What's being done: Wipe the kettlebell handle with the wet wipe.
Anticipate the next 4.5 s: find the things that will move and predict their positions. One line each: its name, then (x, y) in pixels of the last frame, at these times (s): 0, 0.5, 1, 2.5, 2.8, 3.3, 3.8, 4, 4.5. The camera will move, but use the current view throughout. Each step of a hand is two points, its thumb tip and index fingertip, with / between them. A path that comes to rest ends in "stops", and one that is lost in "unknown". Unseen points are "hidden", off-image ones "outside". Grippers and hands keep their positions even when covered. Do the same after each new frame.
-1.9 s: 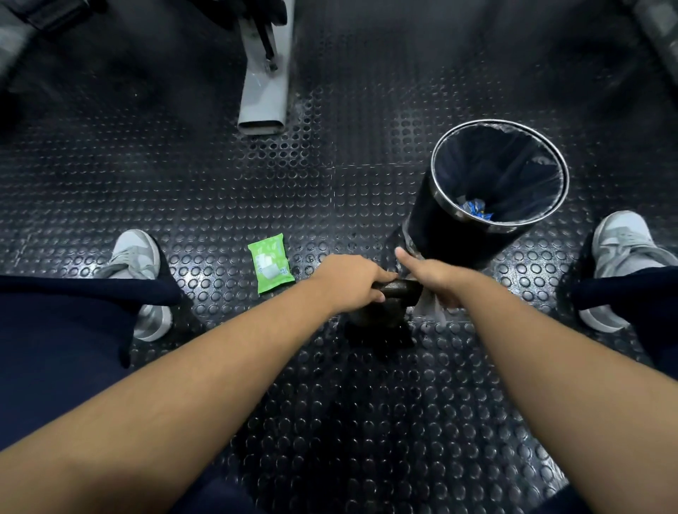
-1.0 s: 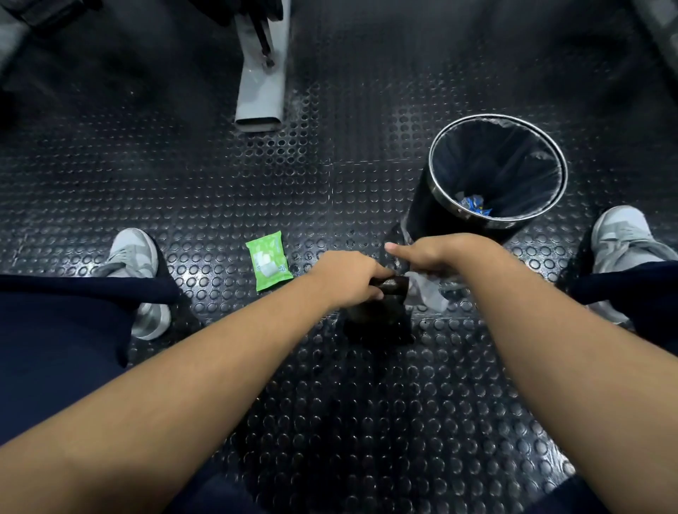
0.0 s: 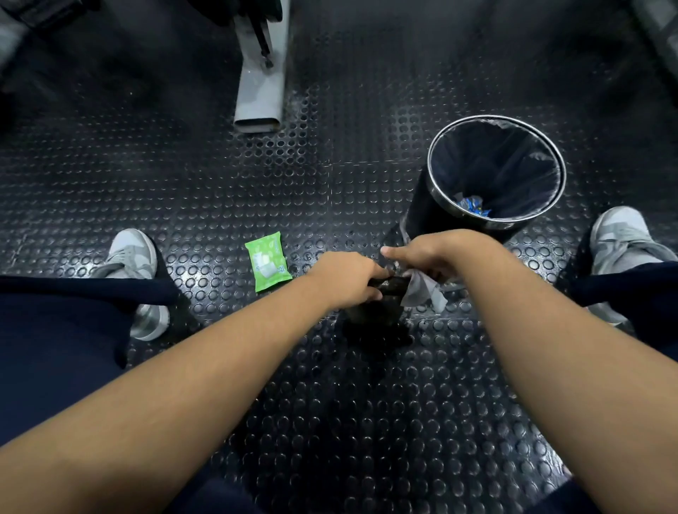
white wet wipe: (423, 290) (426, 295) (422, 295) (423, 300) (421, 293) (422, 291) (416, 304) (419, 292) (421, 303)
right hand: (377, 251)/(402, 273) (382, 246)/(399, 275) (400, 241)/(397, 292) (386, 249)/(398, 279) (370, 247)/(399, 270) (371, 251)/(397, 280) (384, 247)/(393, 291) (376, 244)/(403, 279) (385, 245)/(400, 289)

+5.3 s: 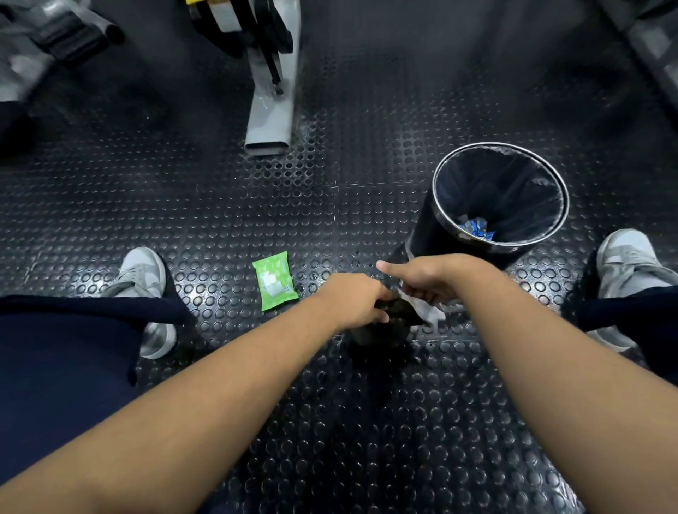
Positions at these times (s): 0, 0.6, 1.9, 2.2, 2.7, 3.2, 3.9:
white wet wipe: (426, 312) (430, 316) (418, 327) (433, 315) (420, 305) (406, 329) (402, 328)
right hand: (377, 263)/(400, 297) (377, 266)/(400, 285) (405, 277)/(400, 313) (387, 273)/(406, 307) (403, 271)/(409, 300) (447, 281)/(413, 294) (444, 273)/(414, 280)

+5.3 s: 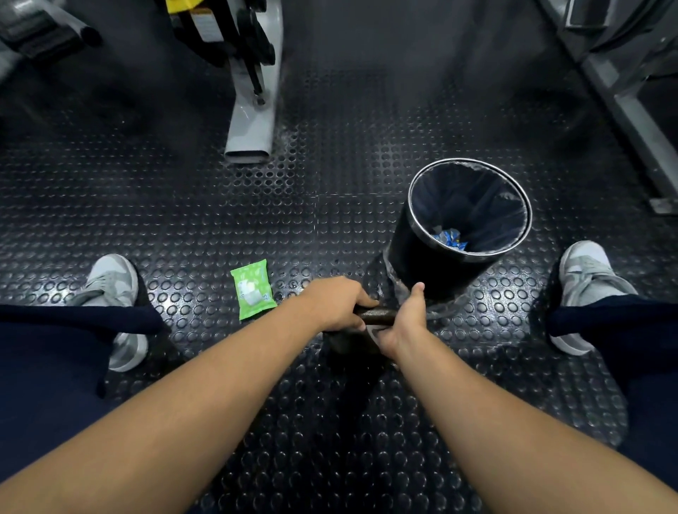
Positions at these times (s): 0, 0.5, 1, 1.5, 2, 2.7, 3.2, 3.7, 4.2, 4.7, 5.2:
white wet wipe: (375, 333) (375, 323) (379, 320) (379, 327) (377, 333) (381, 323) (393, 320) (400, 326) (399, 321) (394, 326) (388, 302)
left hand: (365, 325)/(382, 300) (361, 321)/(379, 295) (363, 322)/(380, 296) (363, 324)/(379, 296) (363, 325)/(380, 298) (362, 327)/(377, 304) (388, 282)/(371, 311) (425, 271)/(381, 301) (428, 277)/(407, 286) (389, 350)/(403, 340) (389, 353)/(385, 325)
right hand: (416, 279)/(380, 286) (412, 268)/(383, 283) (418, 275)/(388, 288) (417, 277)/(385, 284) (422, 277)/(388, 283) (418, 279)/(389, 286) (425, 296)/(389, 301) (429, 305)/(394, 310) (409, 333)/(399, 310) (405, 335)/(395, 313) (405, 332)/(400, 307)

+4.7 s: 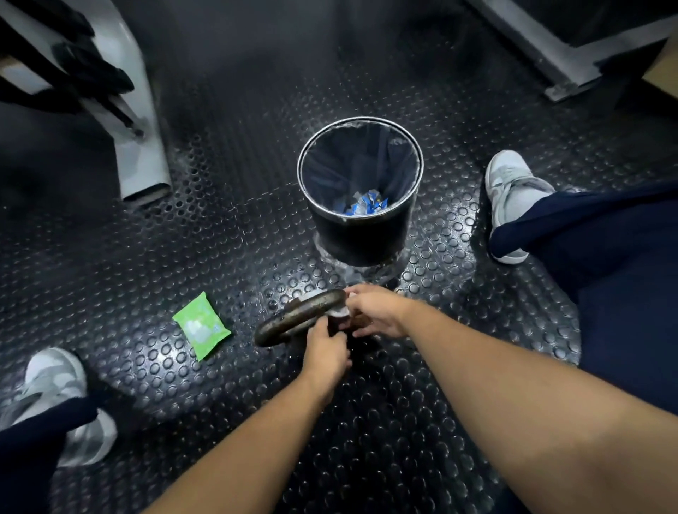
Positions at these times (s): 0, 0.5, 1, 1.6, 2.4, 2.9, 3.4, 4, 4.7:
white wet wipe: (335, 311) (325, 289) (321, 297) (330, 300) (325, 292) (330, 305) (333, 304) (332, 305) (332, 315)
left hand: (338, 336)/(348, 320) (341, 338)/(332, 311) (348, 351)/(338, 318) (367, 349)/(345, 322) (363, 322)/(351, 312) (367, 347)/(349, 323) (376, 350)/(335, 311) (382, 332)/(350, 318) (332, 309)/(344, 322)

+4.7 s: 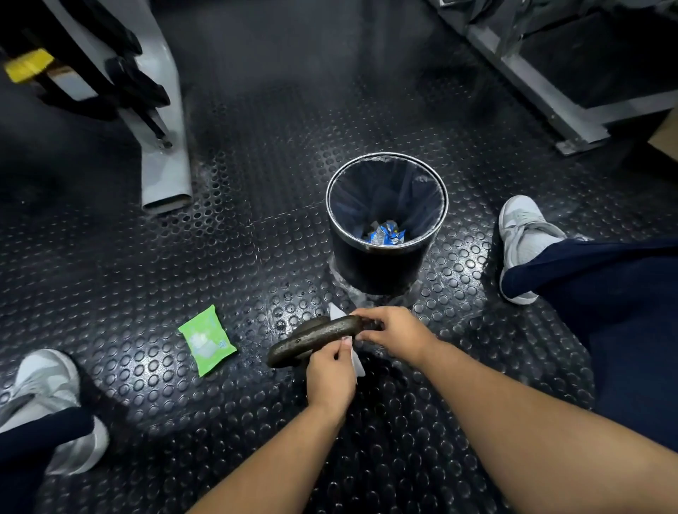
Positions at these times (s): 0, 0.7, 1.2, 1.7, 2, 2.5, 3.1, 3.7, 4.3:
white wet wipe: (347, 341) (297, 322) (315, 284) (359, 323) (339, 337) (345, 335) (317, 353) (315, 352) (339, 338)
left hand: (348, 336)/(359, 350) (294, 325)/(292, 319) (309, 296)/(308, 286) (323, 342)/(340, 332) (353, 361)/(340, 343) (345, 330)/(345, 315) (317, 343)/(319, 322) (312, 348)/(316, 328) (336, 331)/(340, 314)
right hand: (358, 339)/(347, 314) (334, 290)/(326, 339) (325, 262)/(337, 264) (387, 260)/(373, 248) (385, 259)/(373, 251) (358, 339)/(351, 330) stops

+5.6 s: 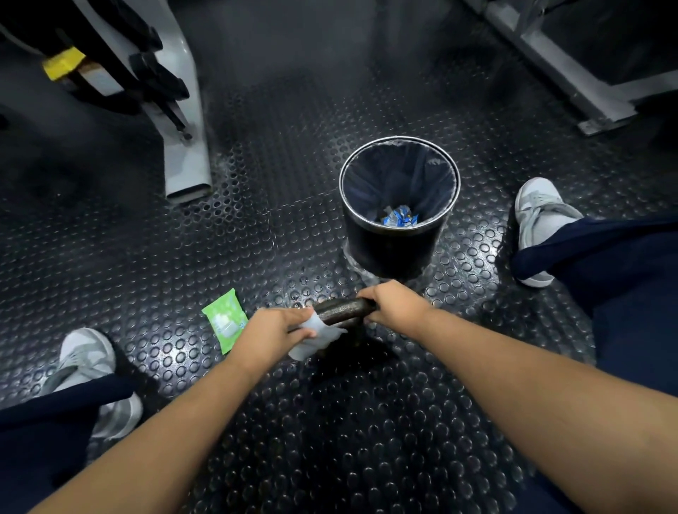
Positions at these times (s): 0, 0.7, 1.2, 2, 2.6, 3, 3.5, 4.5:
white wet wipe: (315, 335) (323, 332) (365, 311) (363, 313) (331, 327) (354, 316) (362, 317) (350, 311)
left hand: (312, 336)/(310, 312) (295, 339)/(327, 303) (341, 314)/(364, 278) (347, 313)/(356, 278) (320, 319)/(322, 291) (342, 313)/(347, 284) (353, 312)/(349, 301) (342, 316)/(349, 296)

